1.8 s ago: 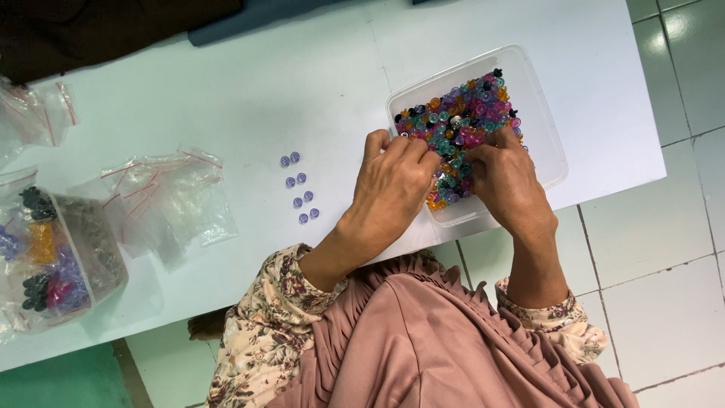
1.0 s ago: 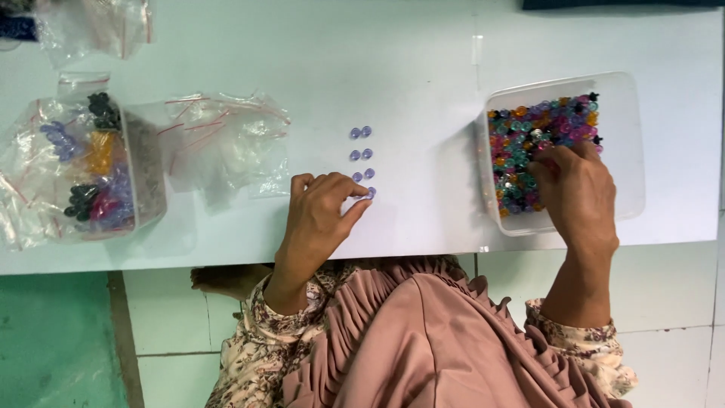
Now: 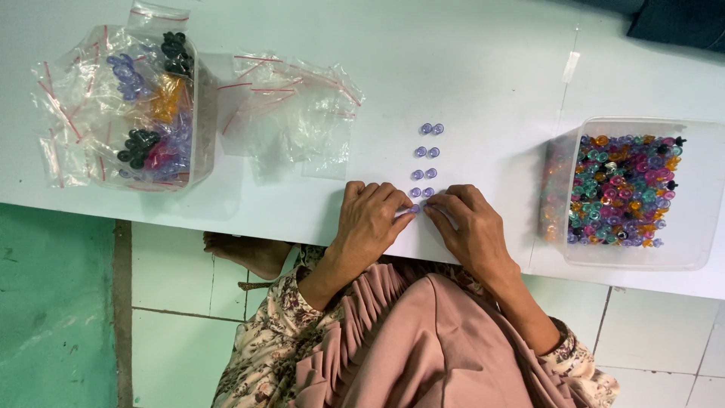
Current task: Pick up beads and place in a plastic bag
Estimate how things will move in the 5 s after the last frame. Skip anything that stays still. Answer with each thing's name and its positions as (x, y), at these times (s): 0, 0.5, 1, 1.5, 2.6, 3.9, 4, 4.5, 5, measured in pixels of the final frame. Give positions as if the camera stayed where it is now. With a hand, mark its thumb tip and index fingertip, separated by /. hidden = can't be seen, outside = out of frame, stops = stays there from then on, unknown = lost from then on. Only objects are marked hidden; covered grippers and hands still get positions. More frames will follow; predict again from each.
small clear zip bag with red seal: (326, 156) (326, 156) (296, 148) (268, 140) (380, 200) (379, 160) (381, 135) (396, 91) (400, 107)
left hand: (412, 216)/(408, 205) (362, 186)/(357, 179) (281, 190)/(279, 185) (271, 191)/(269, 184) (378, 210)/(371, 211) (398, 193)/(389, 139) (401, 164)/(390, 109) (415, 112)/(405, 62) (418, 128)/(412, 76)
right hand: (430, 208)/(432, 200) (405, 166)/(404, 160) (290, 152)/(282, 145) (244, 132)/(250, 130) (388, 222)/(388, 205) (442, 170)/(435, 159) (448, 140)/(440, 128) (427, 132)/(426, 116) (434, 125)/(438, 111)

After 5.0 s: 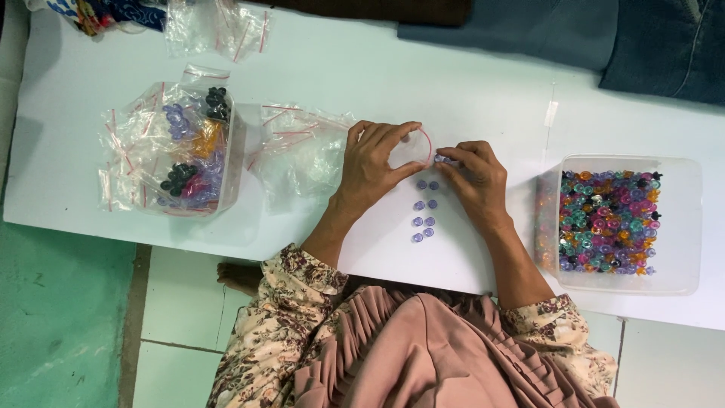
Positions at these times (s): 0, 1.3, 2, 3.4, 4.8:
purple bead: (421, 185) (421, 185) (443, 163) hidden hidden
purple bead: (434, 185) (434, 185) (452, 164) hidden hidden
small clear zip bag with red seal: (409, 148) (395, 139) (412, 159) (385, 133) (415, 161)
left hand: (425, 165)/(419, 122) (416, 158)/(404, 117) (431, 178)/(427, 138) (405, 150)/(392, 110) (434, 182)/(429, 140)
right hand: (439, 164)/(442, 152) (433, 179)/(435, 166) (448, 166)/(449, 156) (426, 208)/(420, 195) (452, 168)/(453, 158)

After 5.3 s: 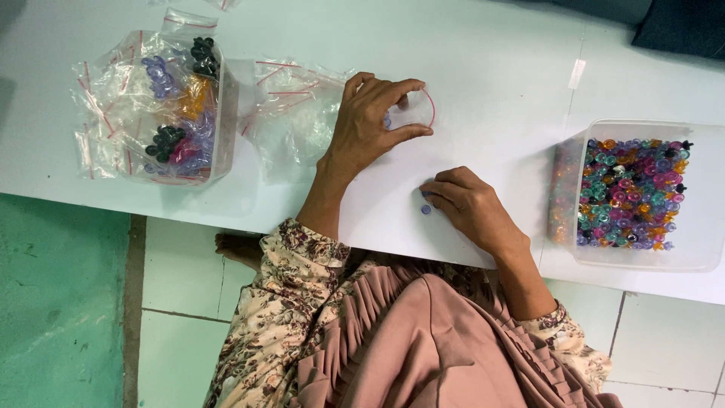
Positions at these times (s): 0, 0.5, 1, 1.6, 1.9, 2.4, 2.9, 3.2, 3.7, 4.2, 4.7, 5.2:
purple bead: (425, 193) (461, 167) hidden hidden hidden hidden hidden hidden hidden hidden hidden hidden
purple bead: (454, 180) (469, 166) hidden hidden hidden hidden hidden hidden hidden hidden hidden hidden
purple bead: (426, 210) (426, 210) (426, 210) (428, 219) (450, 198) (460, 150) hidden hidden hidden hidden hidden hidden
purple bead: (439, 206) (439, 206) (439, 206) (436, 219) (459, 200) (479, 156) hidden hidden hidden hidden hidden hidden
small clear zip bag with red seal: (410, 111) (436, 139) (441, 148) (431, 132) (434, 138) (440, 147) (437, 130) (429, 116) (447, 112) (459, 115) (457, 121) (448, 120)
left hand: (432, 134)/(421, 89) (453, 165)/(451, 117) (458, 174)/(460, 124) (449, 157)/(446, 108) (451, 164)/(452, 116) (457, 173)/(458, 124) (456, 156)/(448, 107) (452, 130)/(424, 107) (446, 127)/(440, 119) (450, 127)/(443, 132) (459, 131)/(449, 133) (447, 123)/(442, 119)
right hand: (433, 196)/(423, 186) (463, 171)/(463, 161) (475, 153)/(475, 141) (427, 223)/(426, 212) (451, 204)/(447, 191) (474, 157)/(473, 142) (489, 129)/(492, 111) (431, 139)/(448, 113) (456, 126)/(463, 108) (452, 124)/(455, 120) (455, 120)/(457, 120) (443, 127)/(454, 121)

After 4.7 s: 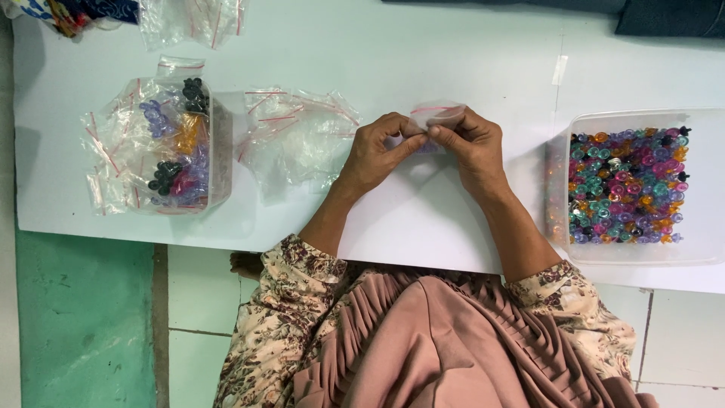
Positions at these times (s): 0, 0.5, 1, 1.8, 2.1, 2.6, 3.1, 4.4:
small clear zip bag with red seal: (432, 127) (423, 127) (425, 134) (407, 131) (311, 145) (154, 162) (161, 158) (161, 158)
left hand: (428, 138)/(421, 140) (418, 131)/(414, 127) (421, 135)/(414, 136) (379, 124)/(380, 122) (251, 151)/(245, 150) (91, 174)/(82, 180) (132, 142)/(117, 130) (586, 167)/(587, 168)
right hand: (426, 128)/(429, 127) (414, 136)/(424, 128) (430, 133)/(433, 119) (404, 153)/(403, 151) (318, 158)/(316, 146) (152, 163)/(129, 141) (322, 168)/(311, 141) (592, 197)/(596, 188)

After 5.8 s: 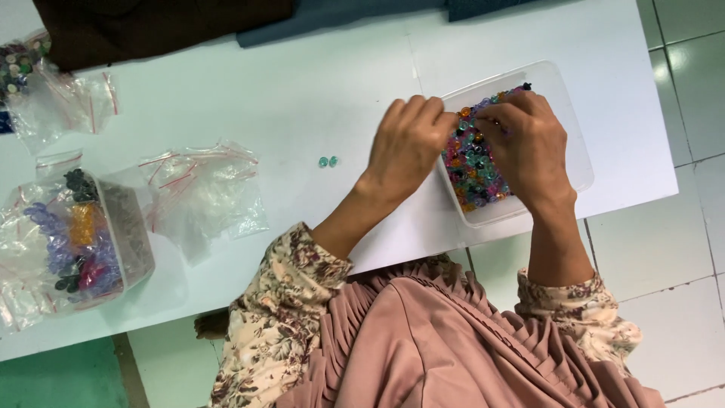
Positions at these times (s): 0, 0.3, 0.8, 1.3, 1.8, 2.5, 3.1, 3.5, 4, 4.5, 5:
teal bead: hidden hidden hidden (336, 174) (324, 187) stops
teal bead: hidden hidden hidden (416, 163) (335, 187) stops
teal bead: hidden hidden hidden hidden hidden hidden hidden (331, 184) (327, 213) stops
teal bead: hidden hidden hidden hidden hidden hidden hidden (425, 173) (343, 207) stops
left hand: (452, 123)/(449, 124) (466, 120)/(467, 123) (471, 111)/(471, 118) (334, 186)/(326, 178) (323, 197)/(314, 189) (462, 131)/(460, 141) (459, 123)/(460, 126) (334, 189)/(328, 181) (332, 217)/(324, 207) (427, 183)/(426, 174) (473, 150)/(469, 162)
right hand: (484, 120)/(484, 116) (489, 131)/(483, 119) (485, 128)/(487, 119) (420, 168)/(417, 157) (344, 188)/(337, 181) (475, 171)/(474, 160) (464, 164)/(468, 157) (427, 174)/(427, 164) (348, 209)/(342, 201) (467, 175)/(461, 169) (494, 173)/(493, 171)

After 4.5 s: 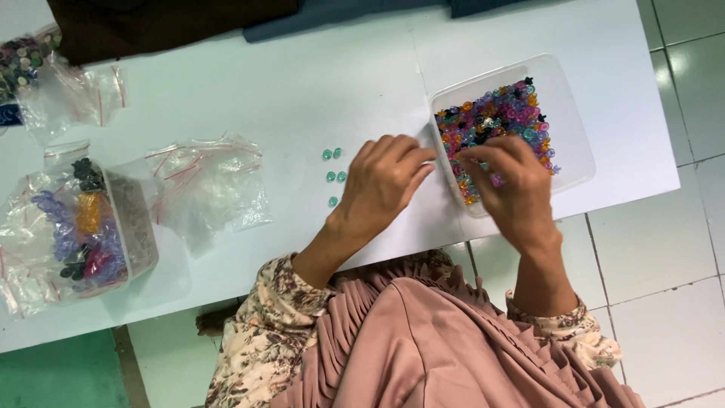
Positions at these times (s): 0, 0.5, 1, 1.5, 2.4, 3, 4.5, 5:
teal bead: hidden hidden hidden (370, 210) (345, 218) stops
left hand: (432, 167)/(431, 158) (477, 140)/(473, 152) (481, 122)/(479, 133) (340, 217)/(331, 211) (454, 179)/(451, 171) (485, 158)/(486, 166) (327, 133)/(320, 127) (477, 140)/(475, 147)
right hand: (471, 160)/(465, 153) (498, 162)/(497, 161) (492, 143)/(497, 134) (372, 212)/(367, 202) (489, 169)/(491, 160) (507, 174)/(503, 164) (349, 148)/(345, 138) (500, 156)/(500, 147)

